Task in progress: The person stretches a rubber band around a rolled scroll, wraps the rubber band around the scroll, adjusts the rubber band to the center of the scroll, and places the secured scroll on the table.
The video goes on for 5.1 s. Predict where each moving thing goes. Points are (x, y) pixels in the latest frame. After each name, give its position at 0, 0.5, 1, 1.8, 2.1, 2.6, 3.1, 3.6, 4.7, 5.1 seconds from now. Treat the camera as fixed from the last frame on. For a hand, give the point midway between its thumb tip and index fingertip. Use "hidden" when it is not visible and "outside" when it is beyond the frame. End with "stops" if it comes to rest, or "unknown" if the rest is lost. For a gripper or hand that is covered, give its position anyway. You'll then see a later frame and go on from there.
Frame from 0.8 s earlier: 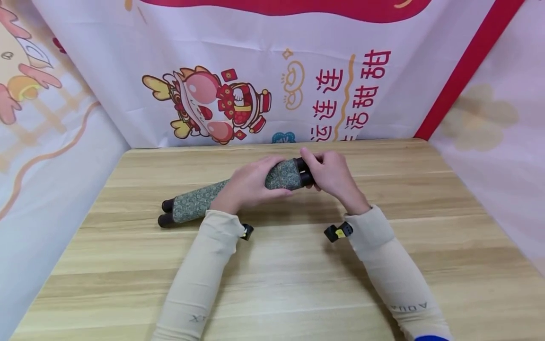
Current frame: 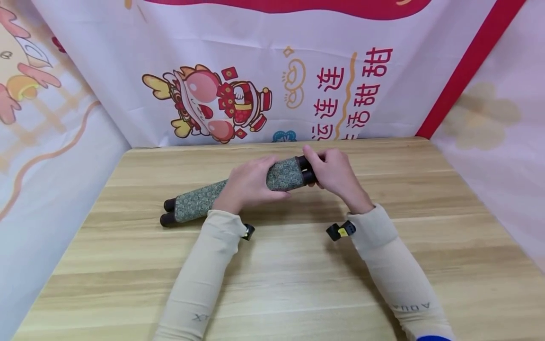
green patterned rolled scroll with black ends: (239, 192) (238, 193) (243, 189) (248, 187) (250, 184) (248, 185) (246, 184) (255, 181) stops
left hand: (283, 178) (287, 178) (284, 176) (280, 177) (274, 176) (268, 181) (264, 179) stops
right hand: (301, 160) (300, 161) (305, 157) (309, 155) (311, 154) (309, 155) (307, 156) (314, 153) stops

